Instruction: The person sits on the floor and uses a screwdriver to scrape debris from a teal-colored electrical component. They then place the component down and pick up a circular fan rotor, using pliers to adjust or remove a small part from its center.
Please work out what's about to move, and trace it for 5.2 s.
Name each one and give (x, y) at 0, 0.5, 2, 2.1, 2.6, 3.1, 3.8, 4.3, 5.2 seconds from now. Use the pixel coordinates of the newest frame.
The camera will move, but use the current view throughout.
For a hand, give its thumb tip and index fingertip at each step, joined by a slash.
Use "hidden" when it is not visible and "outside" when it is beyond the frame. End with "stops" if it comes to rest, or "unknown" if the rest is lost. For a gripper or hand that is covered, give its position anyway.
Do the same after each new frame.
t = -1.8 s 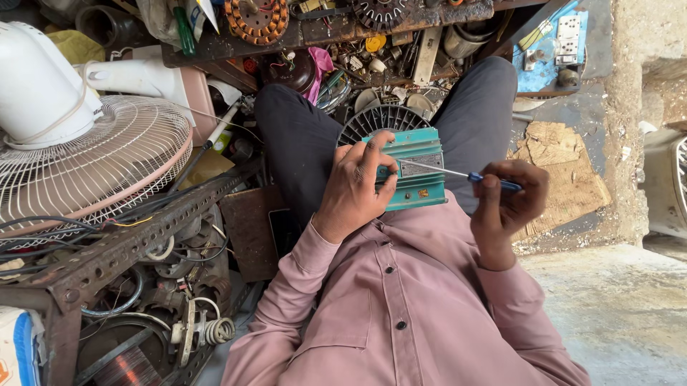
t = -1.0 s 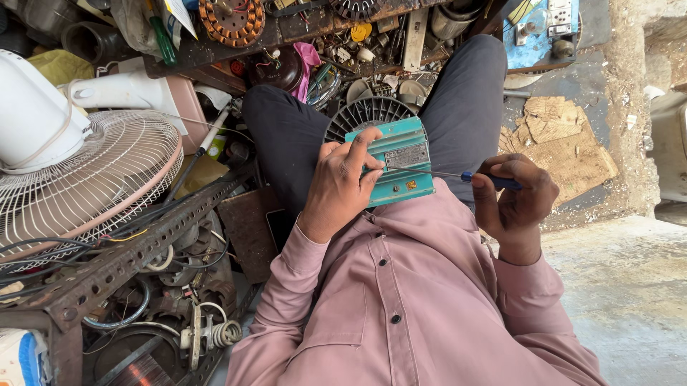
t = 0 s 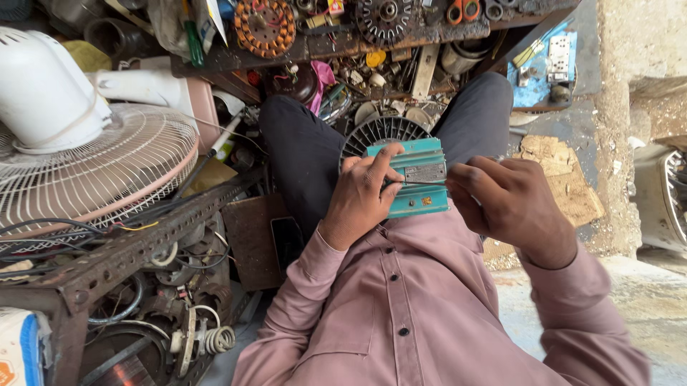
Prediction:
teal finned motor housing: (410, 178) (394, 193) (383, 177) (383, 181) (378, 184) (373, 190) (375, 191) (374, 196) (353, 180)
blue-handled screwdriver: (442, 183) (377, 174) hidden hidden hidden hidden hidden hidden hidden
left hand: (400, 186)/(402, 148) (392, 181)/(388, 141) (381, 160)/(374, 135) (384, 168)/(376, 143) (381, 169)/(374, 161) (373, 166)/(369, 158) (377, 172)/(371, 162) (375, 185)/(364, 151) (356, 175)/(340, 136)
right hand: (445, 182)/(454, 176) (402, 181)/(386, 161) (381, 163)/(402, 145) (380, 163)/(388, 147) (386, 172)/(386, 156) (367, 178)/(365, 161) (362, 190)/(366, 163) (346, 185)/(381, 165) (346, 202)/(365, 170)

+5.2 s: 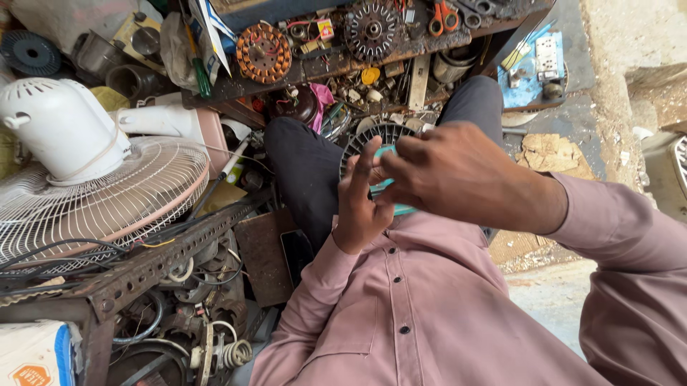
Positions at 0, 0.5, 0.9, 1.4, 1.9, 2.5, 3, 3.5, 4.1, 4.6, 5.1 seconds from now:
teal finned motor housing: (386, 184) (389, 183) (399, 167) (399, 182) (400, 165) (393, 140) (394, 147) (397, 156) stops
blue-handled screwdriver: hidden hidden hidden (474, 124) (440, 137) (464, 127) (486, 149) (446, 154) (389, 162) (378, 181) (374, 190)
left hand: (392, 177)/(375, 138) (401, 187)/(379, 149) (404, 195)/(379, 161) (356, 185)/(332, 151) (378, 162)/(362, 134) (386, 185)/(362, 137) (391, 181)/(365, 133) (405, 195)/(364, 148) (397, 188)/(363, 148) (402, 188)/(366, 146) (404, 191)/(356, 153)
right hand: (387, 204)/(404, 169) (407, 199)/(398, 168) (394, 213)/(423, 195) (475, 140)/(483, 123) (442, 137)/(435, 139) (460, 135)/(449, 133) (512, 150)/(504, 151) (492, 178)/(472, 190) (340, 220)/(366, 210) (323, 248)/(352, 232) (321, 258)/(344, 243)

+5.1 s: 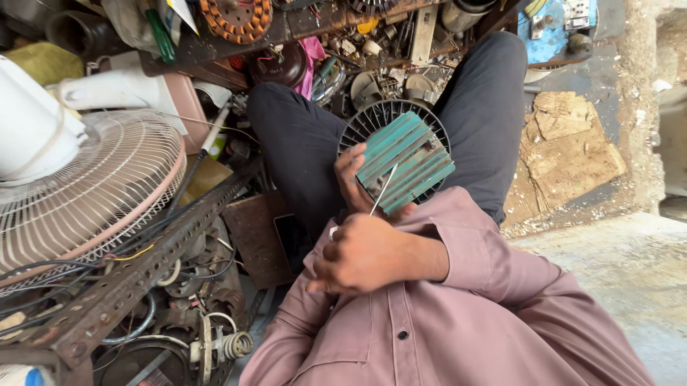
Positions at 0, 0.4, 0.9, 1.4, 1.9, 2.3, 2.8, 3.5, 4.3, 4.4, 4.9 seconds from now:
blue-handled screwdriver: (378, 202) (382, 208) (381, 213) (390, 188) (385, 209) (384, 220) (394, 196) (399, 199) (396, 186) stops
left hand: (416, 207)/(355, 156) (409, 216)/(362, 159) (415, 218)/(361, 165) (381, 199)/(362, 166) (408, 219)/(362, 169) (411, 220)/(363, 166) (401, 191)/(377, 166) (407, 198)/(373, 165) (373, 189)/(364, 165) (411, 214)/(376, 173) (414, 209)/(371, 168)
right hand: (315, 288)/(343, 267) (340, 319)/(362, 290) (345, 322)/(360, 296) (327, 286)/(355, 265) (349, 324)/(373, 294) (355, 328)/(377, 299) (358, 305)/(375, 288) (364, 309)/(392, 275) (329, 273)/(352, 251) (325, 277)/(352, 255) (322, 270)/(354, 250)

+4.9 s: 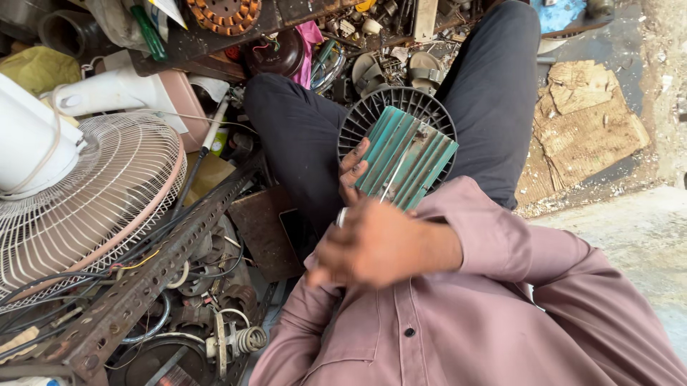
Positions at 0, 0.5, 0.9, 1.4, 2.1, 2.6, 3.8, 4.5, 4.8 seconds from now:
blue-handled screwdriver: (386, 190) (399, 173) (402, 168) (383, 202) (382, 210) (388, 190) (389, 176) (426, 160) (441, 154)
left hand: (411, 204)/(366, 163) (362, 193)/(360, 158) (355, 187)/(346, 154) (409, 205)/(369, 167) (406, 209)/(362, 169) (387, 195)/(367, 160) (341, 206)/(347, 160) (407, 201)/(359, 156) (410, 212)/(360, 162)
right hand: (316, 275)/(348, 253) (324, 274)/(355, 249) (324, 264)/(363, 249) (326, 296)/(361, 267) (348, 318)/(373, 291) (347, 309)/(373, 279) (318, 273)/(352, 250) (387, 305)/(407, 285) (564, 103)/(514, 139)

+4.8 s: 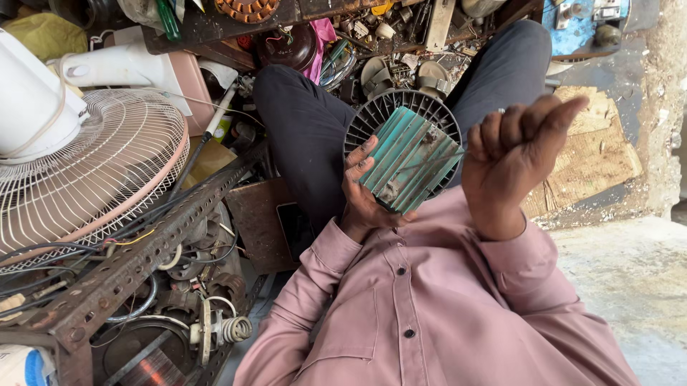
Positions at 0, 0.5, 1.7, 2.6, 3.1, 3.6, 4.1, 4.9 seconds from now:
teal finned motor housing: (410, 160) (408, 159) (399, 159) (402, 159) (401, 162) (397, 160) (415, 148) (441, 142)
blue-handled screwdriver: (453, 157) (451, 150) (440, 150) (443, 127) (447, 132) (436, 148) (460, 154) (493, 149)
left hand: (415, 212)/(371, 158) (411, 218)/(368, 156) (404, 220)/(363, 158) (404, 218)/(362, 157) (405, 218)/(364, 160) (401, 207)/(365, 152) (404, 187)/(381, 106) (432, 182)/(430, 110)
right hand: (581, 116)/(526, 149) (581, 86)/(533, 127) (562, 80)/(516, 124) (539, 30)/(504, 94) (552, 54)/(511, 106) (549, 104)/(509, 143) (585, 187)/(542, 183) (645, 188)/(581, 167)

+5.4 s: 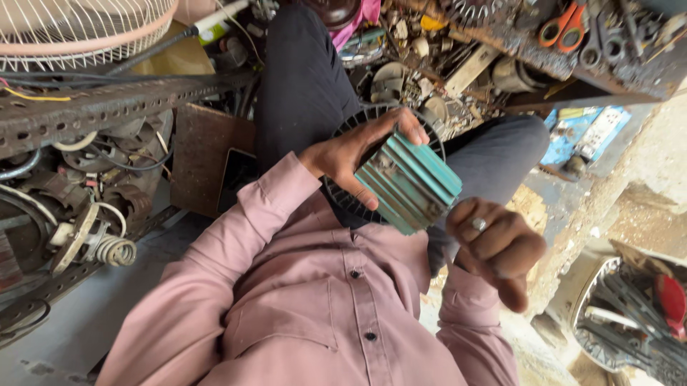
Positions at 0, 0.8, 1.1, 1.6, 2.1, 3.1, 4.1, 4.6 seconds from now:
teal finned motor housing: (409, 180) (407, 180) (404, 182) (397, 182) (389, 178) (391, 175) (388, 178) (386, 182)
blue-handled screwdriver: (438, 200) (429, 212) (434, 225) (450, 224) (451, 217) (455, 215) (437, 224) (421, 216)
left hand: (374, 211)/(416, 144) (376, 208)/(417, 141) (373, 211)/(408, 149) (369, 211)/(404, 149) (368, 209)/(394, 136) (368, 203)/(400, 140) (362, 205)/(398, 147) (360, 209)/(396, 152)
right hand: (530, 314)/(502, 270) (475, 320)/(464, 280) (488, 333)/(471, 298) (549, 316)/(508, 287) (555, 254)/(518, 246) (607, 325)/(532, 280) (538, 314)/(496, 289) (510, 298)/(465, 278)

